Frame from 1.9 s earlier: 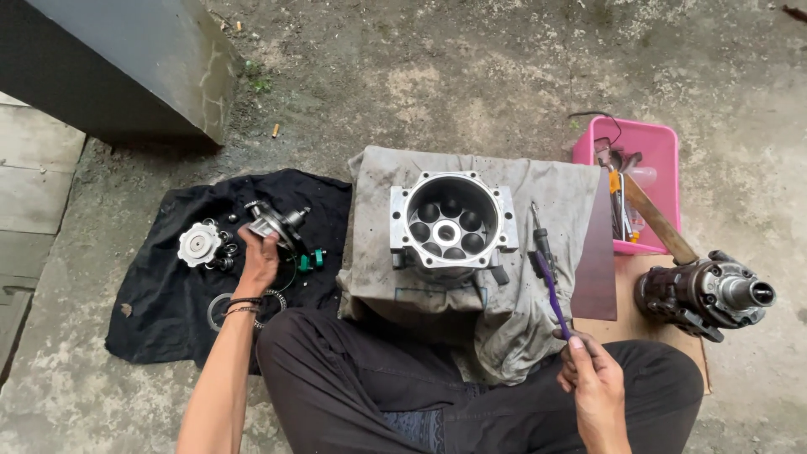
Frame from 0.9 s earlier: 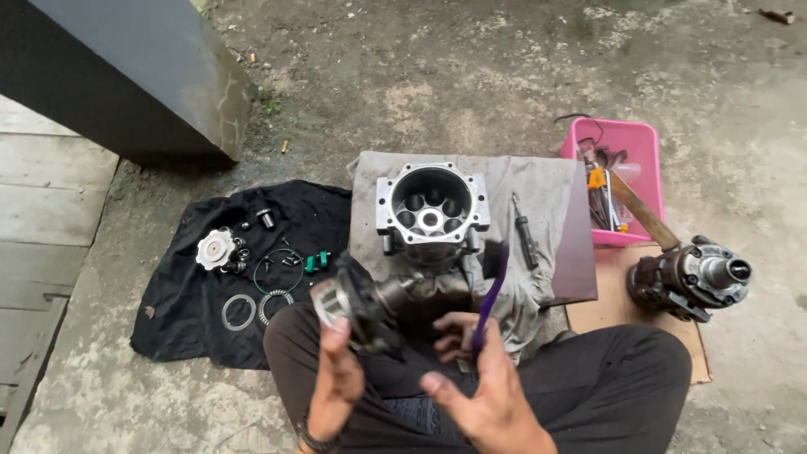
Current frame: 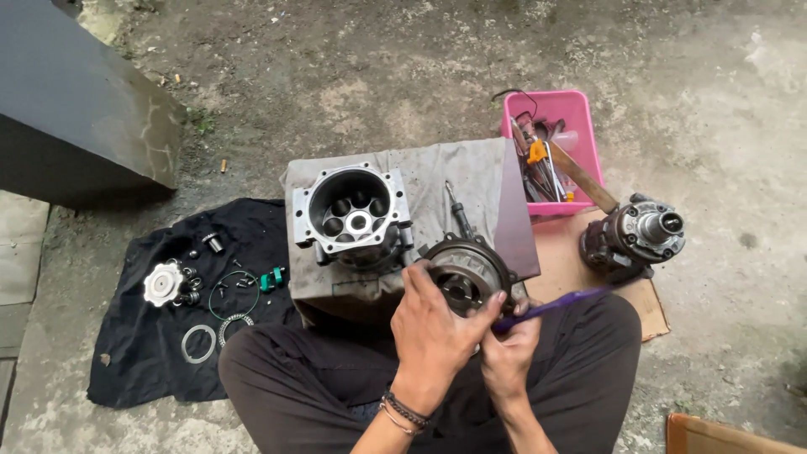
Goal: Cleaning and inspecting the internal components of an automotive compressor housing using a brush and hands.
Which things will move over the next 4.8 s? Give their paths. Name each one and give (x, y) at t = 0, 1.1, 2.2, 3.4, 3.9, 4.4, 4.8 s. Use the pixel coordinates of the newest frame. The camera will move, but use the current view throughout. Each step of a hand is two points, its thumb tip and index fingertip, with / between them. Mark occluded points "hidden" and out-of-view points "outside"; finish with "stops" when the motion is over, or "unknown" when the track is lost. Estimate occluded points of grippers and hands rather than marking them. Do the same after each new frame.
round metal compressor cover with shaft: (464, 280) (583, 246) (477, 254) (470, 285) (460, 278) stops
purple toothbrush: (555, 304) (693, 260) (565, 231) (554, 267) (508, 263) (521, 304) (505, 284)
left hand: (502, 296)/(427, 276) (500, 281)/(499, 252) (430, 315)/(434, 290) (470, 307)/(451, 272) (458, 300)/(441, 267) (457, 291)/(443, 263) (456, 289)/(442, 261)
right hand: (478, 319)/(509, 309) (614, 278)/(633, 267) (512, 267)/(533, 258) (499, 313)/(516, 286) (532, 295)/(529, 287) (549, 336)/(547, 331) (528, 314)/(527, 311)

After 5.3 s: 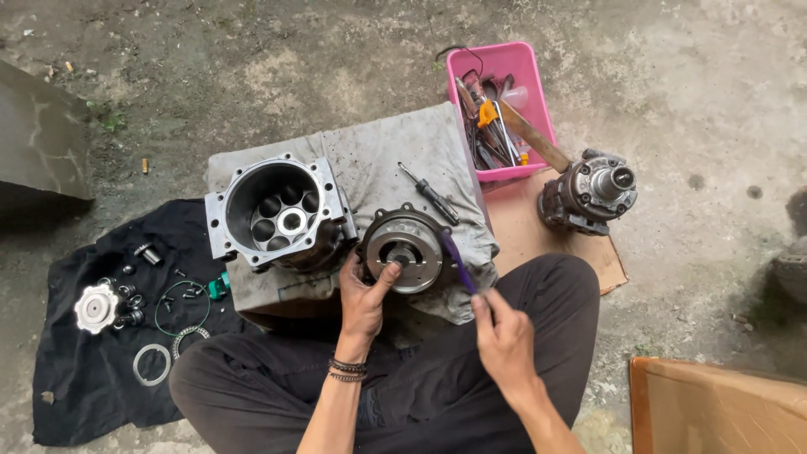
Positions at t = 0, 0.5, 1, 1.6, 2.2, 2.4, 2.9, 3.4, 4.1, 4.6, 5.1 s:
round metal compressor cover with shaft: (405, 251) (407, 238) (406, 235) (403, 238) (405, 236) (406, 235) (405, 233) (405, 236) (412, 246) (426, 257) (430, 263)
purple toothbrush: (462, 267) (452, 291) (417, 330) (455, 245) (446, 297) (478, 289) (466, 300) (473, 303) (499, 259) (521, 278) (505, 248)
left hand: (399, 267)/(389, 246) (403, 252)/(388, 235) (405, 244)/(388, 227) (413, 240)/(387, 231) (404, 244)/(388, 224) (404, 244)/(389, 225) (404, 241)/(387, 222) (404, 246)/(386, 225) (409, 262)/(391, 239) (426, 275)/(406, 249) (435, 283)/(410, 247)
right hand: (477, 300)/(471, 307) (459, 336)/(457, 351) (437, 369)/(443, 390) (468, 281)/(461, 305) (451, 337)/(456, 362) (488, 333)/(482, 357) (478, 341)/(477, 372) (490, 340)/(495, 369) (518, 292)/(511, 316) (543, 307)/(536, 316) (538, 270)/(528, 261)

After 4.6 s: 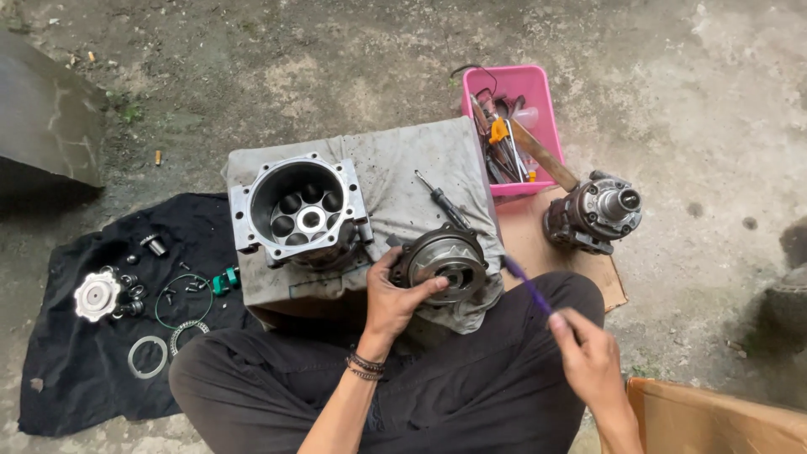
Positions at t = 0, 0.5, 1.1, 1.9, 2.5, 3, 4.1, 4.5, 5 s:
round metal compressor cover with shaft: (444, 266) (447, 272) (454, 278) (454, 281) (452, 279) (459, 279) (459, 281) (485, 282) (502, 286)
purple toothbrush: (533, 291) (519, 261) (471, 268) (464, 269) (527, 250) (478, 271) (485, 275) (534, 266) (569, 273)
left hand: (443, 283)/(424, 257) (451, 291)/(426, 255) (455, 298)/(437, 259) (457, 298)/(447, 260) (459, 295)/(450, 259) (461, 294)/(454, 257) (460, 300)/(462, 264) (460, 284)/(448, 234) (430, 306)/(429, 281)
right hand: (555, 321)/(547, 329) (551, 284)/(540, 275) (501, 267)/(498, 267) (496, 270)/(495, 265) (555, 258)/(552, 254) (503, 273)/(502, 267) (466, 305)/(479, 268) (487, 300)/(507, 268) (516, 299)/(530, 265)

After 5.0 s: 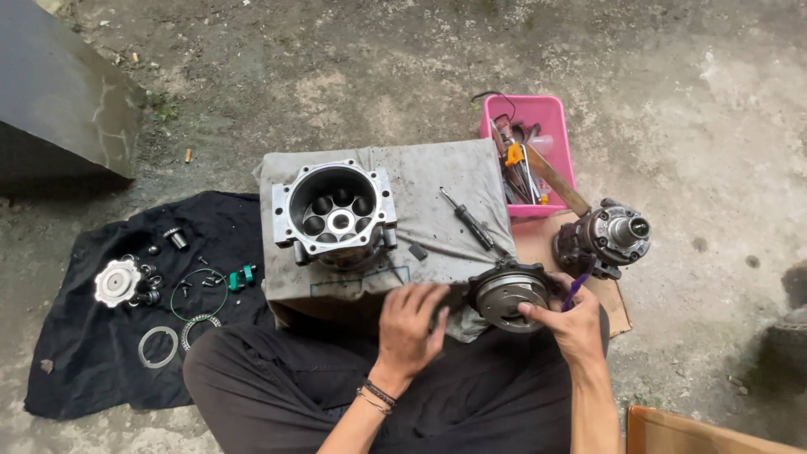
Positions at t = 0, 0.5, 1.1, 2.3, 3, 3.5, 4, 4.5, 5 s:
round metal compressor cover with shaft: (511, 296) (521, 297) (526, 295) stops
purple toothbrush: (576, 288) (596, 284) (599, 283) (596, 279) stops
left hand: (443, 310)/(444, 284) (448, 300)/(457, 280) (455, 235)/(451, 228) (438, 305)/(425, 312) (458, 340)/(471, 309) (471, 324)/(463, 275) (450, 298)/(454, 276) (437, 305)/(405, 267) (463, 256)/(441, 226)
right hand: (523, 310)/(539, 278) (530, 308)/(547, 279) (538, 302)/(545, 273) (544, 298)/(549, 269) (544, 301)/(541, 265) (541, 297)/(546, 268) stops

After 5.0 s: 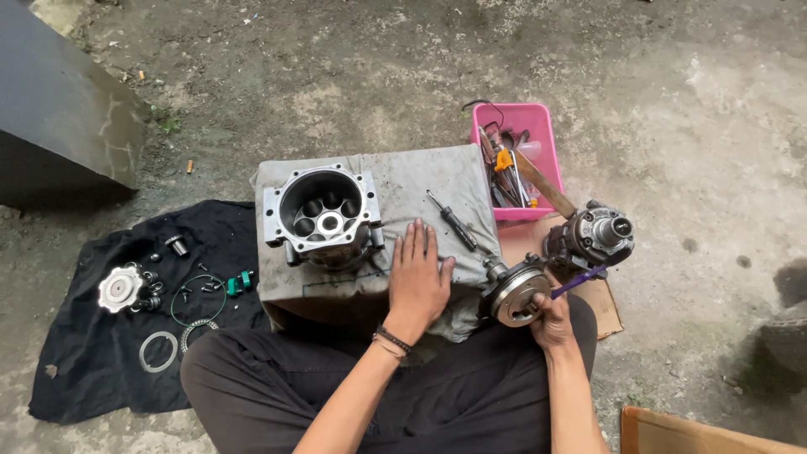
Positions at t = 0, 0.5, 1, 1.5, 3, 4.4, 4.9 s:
round metal compressor cover with shaft: (518, 294) (517, 289) (514, 282) (512, 272) (509, 263) (503, 186) (468, 167)
purple toothbrush: (581, 277) (589, 273) (586, 258) (580, 252) (574, 239) (571, 165) (540, 143)
black-handled screwdriver: (454, 222) (454, 222) (454, 222) (454, 222) (454, 222) (441, 205) (399, 200)
left hand: (452, 257)/(431, 228) (476, 264)/(454, 232) (473, 262)/(461, 230) (463, 271)/(442, 233) (455, 254)/(457, 229) (442, 216)/(438, 198) (487, 263)/(459, 223)
right hand: (534, 295)/(539, 266) (537, 293)/(540, 267) (533, 280)/(537, 257) (530, 269)/(527, 254) (530, 260)/(527, 249) (534, 167)/(520, 181) (485, 154)/(495, 171)

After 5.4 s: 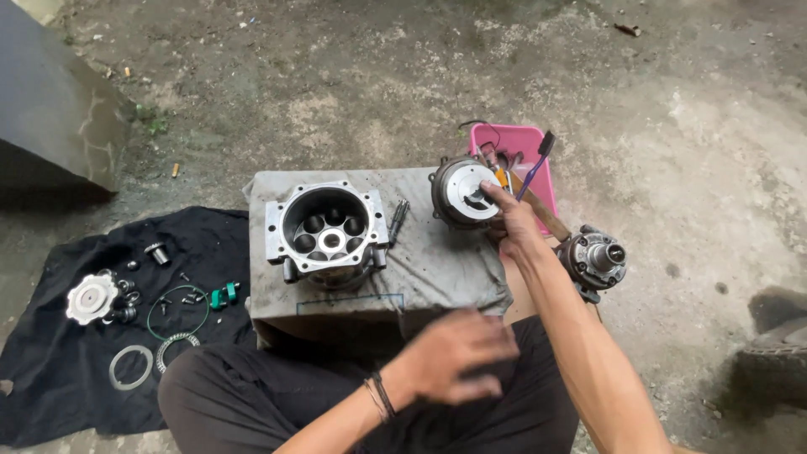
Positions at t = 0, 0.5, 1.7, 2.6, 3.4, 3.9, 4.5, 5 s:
round metal compressor cover with shaft: (468, 193) (467, 195) (469, 195) (465, 197) (457, 237) (478, 241) (517, 258) (492, 241)
purple toothbrush: (532, 170) (531, 171) (531, 173) (532, 177) (511, 199) (532, 210) (567, 220) (542, 211)
black-handled screwdriver: (397, 222) (397, 222) (397, 222) (397, 222) (397, 222) (397, 222) (412, 211) (453, 236)
left hand: (496, 386)/(514, 350) (486, 390)/(496, 346) (487, 368)/(481, 315) (457, 293)/(463, 292) (450, 251)/(449, 233) (426, 293)/(448, 279) (425, 251)/(408, 209) (456, 251)/(457, 230)
right hand: (491, 185)/(486, 198) (490, 186)/(487, 202) (484, 190)/(494, 207) (482, 190)/(492, 206) (470, 227)/(475, 237) (501, 237)/(502, 242) (544, 249)/(535, 248) (520, 229)/(515, 243)

